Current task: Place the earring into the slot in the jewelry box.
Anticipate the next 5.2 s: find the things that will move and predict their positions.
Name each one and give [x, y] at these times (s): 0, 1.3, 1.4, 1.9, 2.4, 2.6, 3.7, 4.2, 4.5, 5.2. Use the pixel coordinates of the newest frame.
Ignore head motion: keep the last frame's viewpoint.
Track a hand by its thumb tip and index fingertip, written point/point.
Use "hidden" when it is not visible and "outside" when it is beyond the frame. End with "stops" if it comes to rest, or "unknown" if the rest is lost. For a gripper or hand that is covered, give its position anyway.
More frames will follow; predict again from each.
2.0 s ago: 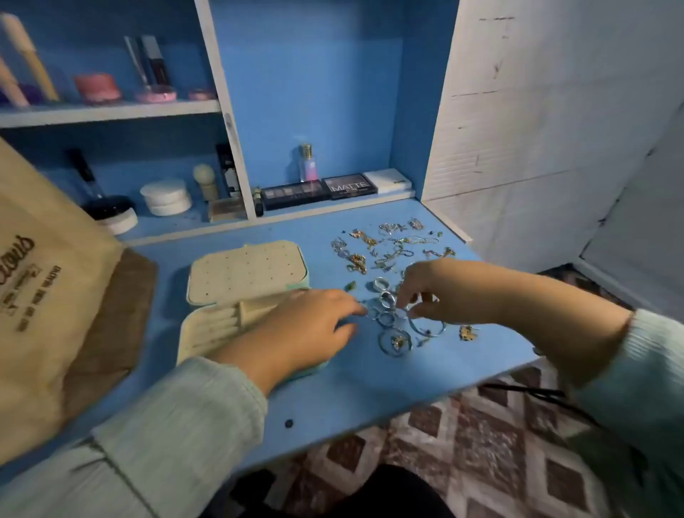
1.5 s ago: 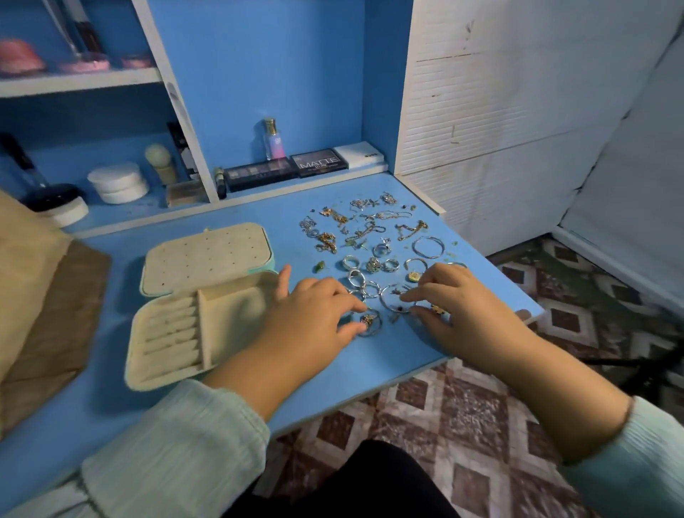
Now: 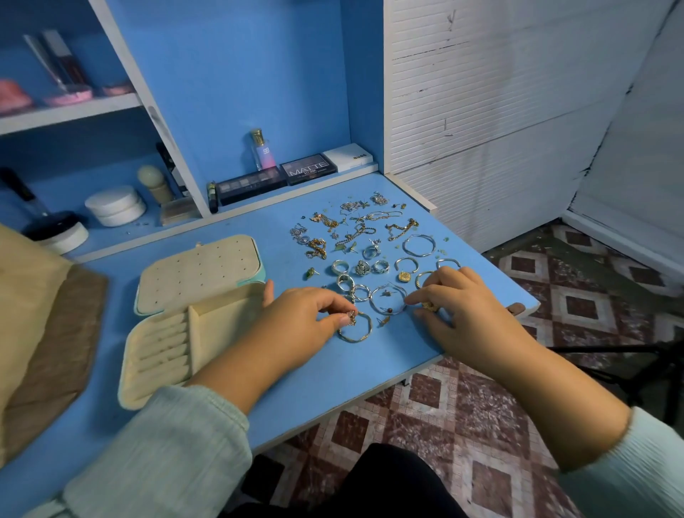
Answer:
gold butterfly earring: [353, 315] [344, 315] [346, 315] hidden hidden hidden [209, 258] [133, 271] [125, 270] [120, 262]
perforated cream earring panel of the jewelry box: [198, 274] [198, 274] [198, 274] [198, 274] [198, 274] [198, 274] [198, 274] [198, 274] [198, 274] [188, 263]
left hand: [353, 305]/[359, 307] [351, 305]/[362, 311] [353, 305]/[364, 310] [376, 287]/[387, 293] [383, 287]/[389, 292] [384, 289]/[388, 297] [215, 251]/[217, 246] [136, 264]/[136, 258] [129, 264]/[124, 255] [126, 258]/[116, 240]
right hand: [416, 314]/[405, 303] [415, 302]/[406, 290] [430, 300]/[421, 286] [462, 293]/[452, 288] [468, 280]/[458, 280] [468, 279]/[462, 283] [266, 227]/[255, 237] [195, 237]/[193, 246] [184, 243]/[184, 250] [176, 216]/[173, 227]

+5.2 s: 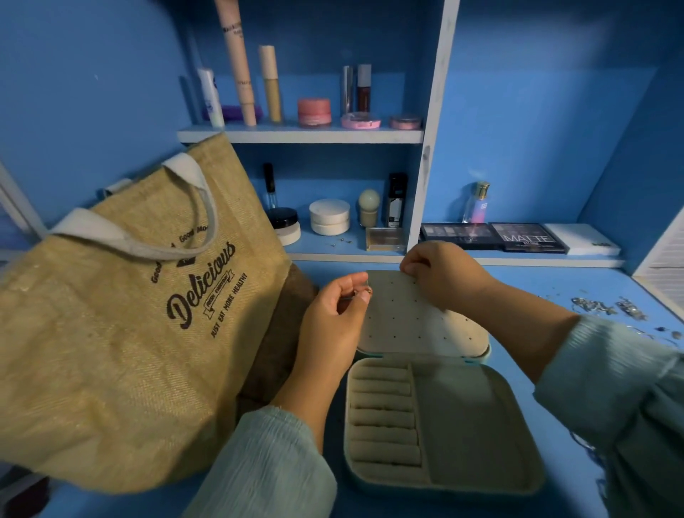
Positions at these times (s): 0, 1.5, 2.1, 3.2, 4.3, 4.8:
gold butterfly earring: [361, 290] [361, 295] [361, 293] [362, 345] hidden hidden
perforated cream earring panel of the jewelry box: [419, 315] [417, 319] [418, 321] [430, 359] [424, 384] [437, 384]
left hand: [367, 289]/[370, 270] [375, 290]/[359, 281] [372, 285]/[359, 262] [373, 342]/[366, 337] [369, 365]/[362, 349] [369, 362]/[361, 347]
right hand: [412, 258]/[400, 266] [427, 261]/[412, 266] [426, 263]/[410, 269] [380, 299]/[372, 310] [364, 343]/[360, 352] [371, 349]/[365, 358]

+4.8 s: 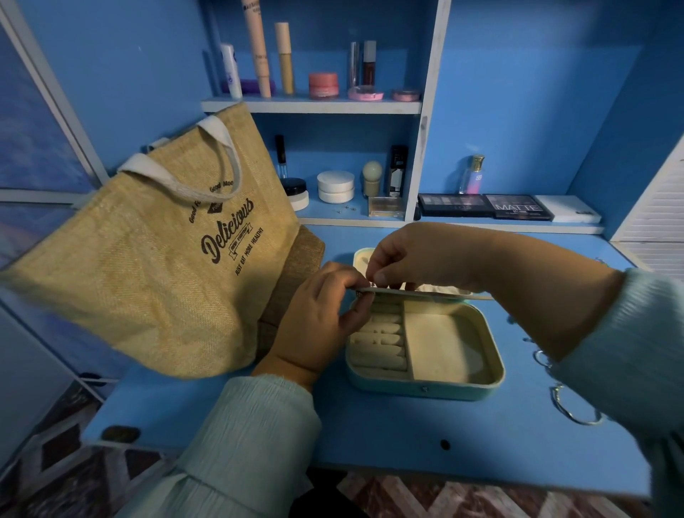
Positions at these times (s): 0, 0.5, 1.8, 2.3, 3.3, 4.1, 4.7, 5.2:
perforated cream earring panel of the jewelry box: [419, 294] [422, 293] [428, 289] [415, 287] [429, 285] [430, 305] [373, 306] [464, 326]
left hand: [367, 289]/[361, 276] [366, 288]/[359, 275] [363, 285]/[353, 272] [367, 285]/[360, 269] [391, 285]/[389, 263] [407, 316]/[408, 308] [499, 318]/[503, 323] [552, 303]/[535, 301]
right hand: [369, 277]/[363, 283] [369, 278]/[363, 285] [372, 266]/[361, 268] [445, 294]/[444, 286] [463, 283]/[468, 279] [467, 326]/[467, 312] [532, 323]/[542, 330] [616, 320]/[622, 332]

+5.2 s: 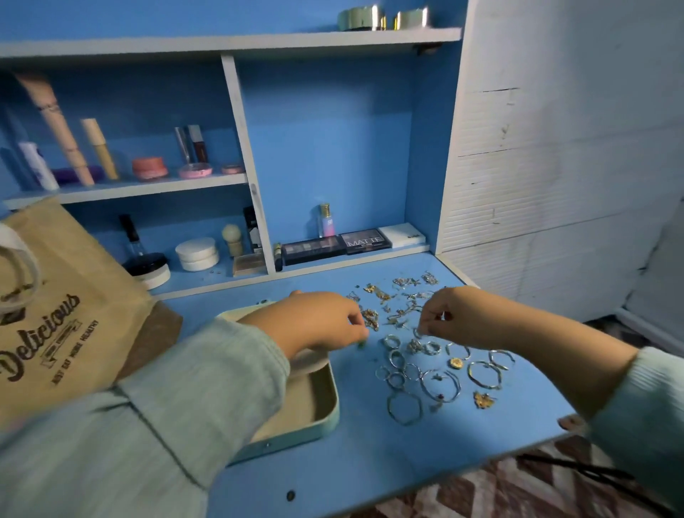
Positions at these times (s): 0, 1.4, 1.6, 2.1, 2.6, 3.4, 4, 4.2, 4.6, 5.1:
gold butterfly earring: [483, 401] [483, 401] [483, 401] [483, 401] [483, 401] [483, 401] [483, 401] [481, 399] [485, 400] [500, 406]
left hand: [369, 326]/[363, 326] [373, 289]/[368, 285] [370, 293]/[368, 287] [366, 292]/[374, 294] [372, 296]/[375, 292] [399, 327]/[406, 321] [395, 327]/[399, 323] [395, 327]/[399, 323] [400, 323]/[406, 315] [441, 351]/[443, 344]
right hand: [416, 327]/[422, 335] [427, 302]/[417, 304] [427, 303]/[415, 302] [428, 303]/[415, 300] [429, 305]/[417, 303] [476, 335]/[466, 332] [483, 359]/[471, 350] [484, 401]/[467, 388] [487, 396]/[480, 392] [501, 402]/[498, 398]

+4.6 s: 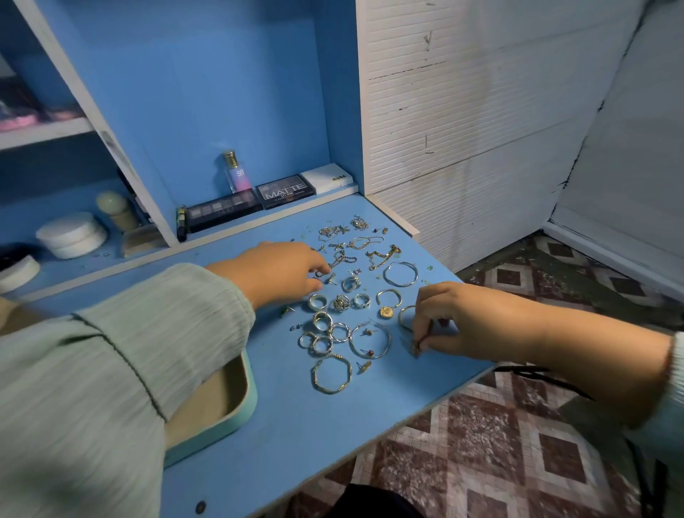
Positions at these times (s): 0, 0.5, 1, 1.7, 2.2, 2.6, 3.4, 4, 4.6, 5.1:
gold butterfly earring: [416, 348] [430, 352] [429, 314] [431, 305] [359, 298] [237, 347] [118, 437] [125, 450] [88, 377] [77, 341]
perforated cream earring panel of the jewelry box: [210, 362] [210, 362] [210, 362] [210, 362] [210, 362] [210, 362] [210, 362] [171, 354] [157, 319] [166, 300]
left hand: [324, 280]/[332, 269] [367, 304]/[372, 295] [381, 265]/[380, 263] [378, 264]/[382, 270] [324, 281]/[323, 281] [207, 317]/[203, 321] outside [12, 412]/[14, 412] [10, 359]/[15, 350] [28, 331]/[29, 317]
right hand: [416, 344]/[409, 340] [431, 348]/[427, 346] [432, 312]/[435, 307] [429, 297]/[423, 298] [358, 287]/[351, 292] [248, 343]/[213, 342] [96, 414]/[90, 437] [107, 427]/[102, 434] [70, 358]/[59, 352] [62, 317]/[52, 316]

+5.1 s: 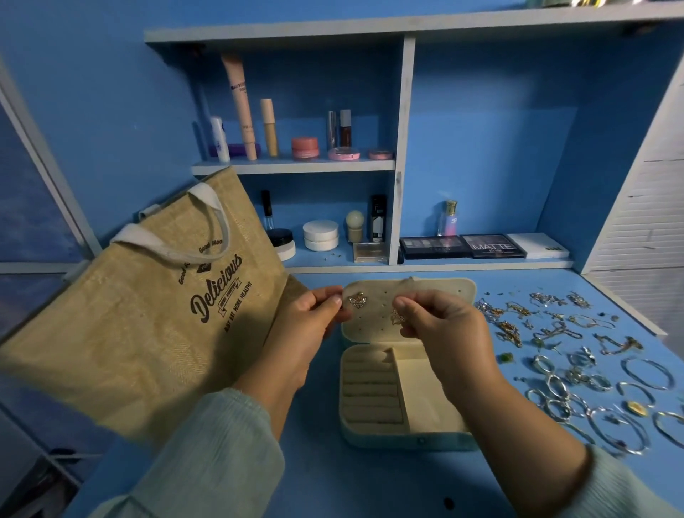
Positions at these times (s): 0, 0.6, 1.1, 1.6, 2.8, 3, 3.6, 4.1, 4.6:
gold butterfly earring: [398, 319] [387, 301] [385, 295] [380, 296] [386, 298] [385, 302] hidden hidden hidden
perforated cream earring panel of the jewelry box: [404, 309] [404, 310] [408, 312] [408, 313] [402, 313] [401, 314] [396, 334] [392, 340] [391, 339]
left hand: [339, 297]/[347, 288] [338, 292]/[342, 283] [338, 295]/[341, 285] [338, 295]/[341, 286] [337, 300]/[342, 291] [337, 293]/[342, 287] [391, 322]/[398, 315] [393, 333]/[402, 329] [391, 332]/[401, 330]
right hand: [392, 298]/[394, 296] [381, 280]/[381, 279] [386, 289]/[389, 274] [380, 294]/[396, 283] [392, 291]/[400, 274] [387, 295]/[399, 283] [396, 333]/[412, 326] stops

